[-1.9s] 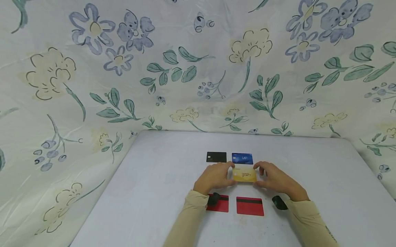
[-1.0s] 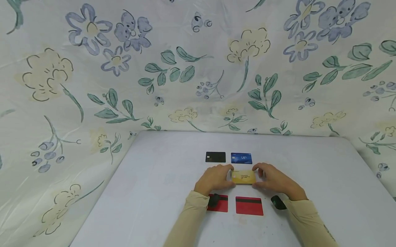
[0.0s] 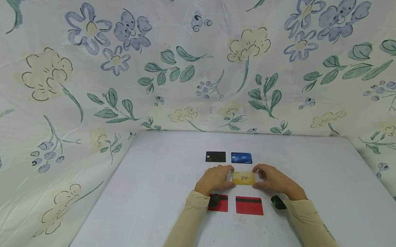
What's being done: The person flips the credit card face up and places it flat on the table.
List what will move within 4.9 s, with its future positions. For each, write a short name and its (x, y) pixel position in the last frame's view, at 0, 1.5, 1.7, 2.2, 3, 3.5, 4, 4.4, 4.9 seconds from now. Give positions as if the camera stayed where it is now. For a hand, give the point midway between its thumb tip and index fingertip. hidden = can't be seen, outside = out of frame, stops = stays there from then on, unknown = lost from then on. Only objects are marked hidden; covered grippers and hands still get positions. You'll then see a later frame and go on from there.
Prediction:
left hand: (223, 178) (213, 174) (207, 179) (204, 189) (198, 199) stops
right hand: (241, 179) (235, 172) (233, 173) (226, 182) (215, 196) (214, 203) stops

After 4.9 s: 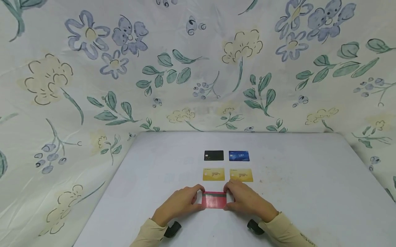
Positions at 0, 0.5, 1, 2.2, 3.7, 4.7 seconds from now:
left hand: (195, 199) (194, 200) (194, 200) (201, 197) (209, 198) (209, 195)

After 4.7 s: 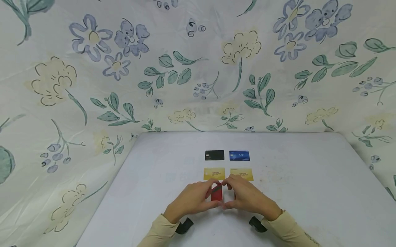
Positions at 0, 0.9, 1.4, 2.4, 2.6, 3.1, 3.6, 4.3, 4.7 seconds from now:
left hand: (210, 193) (212, 193) (211, 193) (201, 188) (199, 188) (196, 190) (195, 193) (195, 196) (195, 196)

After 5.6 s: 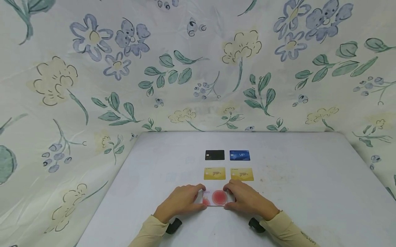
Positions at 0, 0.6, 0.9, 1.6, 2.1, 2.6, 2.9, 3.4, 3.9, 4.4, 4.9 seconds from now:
left hand: (196, 197) (195, 198) (195, 197) (202, 189) (216, 187) (224, 192) (228, 195) (226, 198) stops
right hand: (213, 199) (212, 198) (212, 198) (221, 185) (233, 185) (239, 193) (242, 197) (244, 199) stops

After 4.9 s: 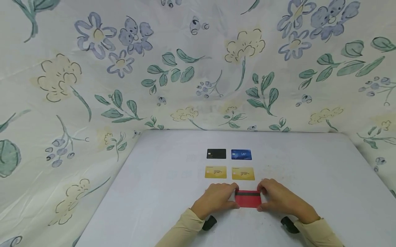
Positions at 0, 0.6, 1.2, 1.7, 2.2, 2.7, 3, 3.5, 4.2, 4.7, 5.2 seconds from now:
red and white credit card: (248, 199) (248, 197) (250, 194) (252, 193) stops
left hand: (227, 198) (227, 197) (231, 194) (233, 192) (236, 192) (241, 192) stops
right hand: (246, 199) (246, 198) (247, 194) (247, 192) (246, 191) (241, 192) (238, 192) (239, 192) (237, 194) (238, 199) (238, 194)

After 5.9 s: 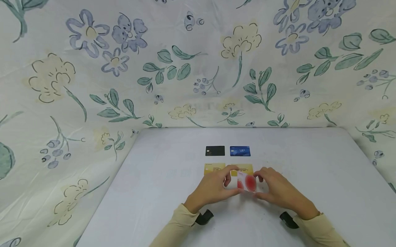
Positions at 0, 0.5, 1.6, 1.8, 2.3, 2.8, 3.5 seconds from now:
red and white credit card: (246, 183) (245, 184) (245, 189) (245, 191) (244, 193) stops
left hand: (230, 179) (226, 182) (224, 189) (224, 189) (224, 192) stops
right hand: (242, 185) (243, 186) (243, 191) (243, 191) (242, 193) stops

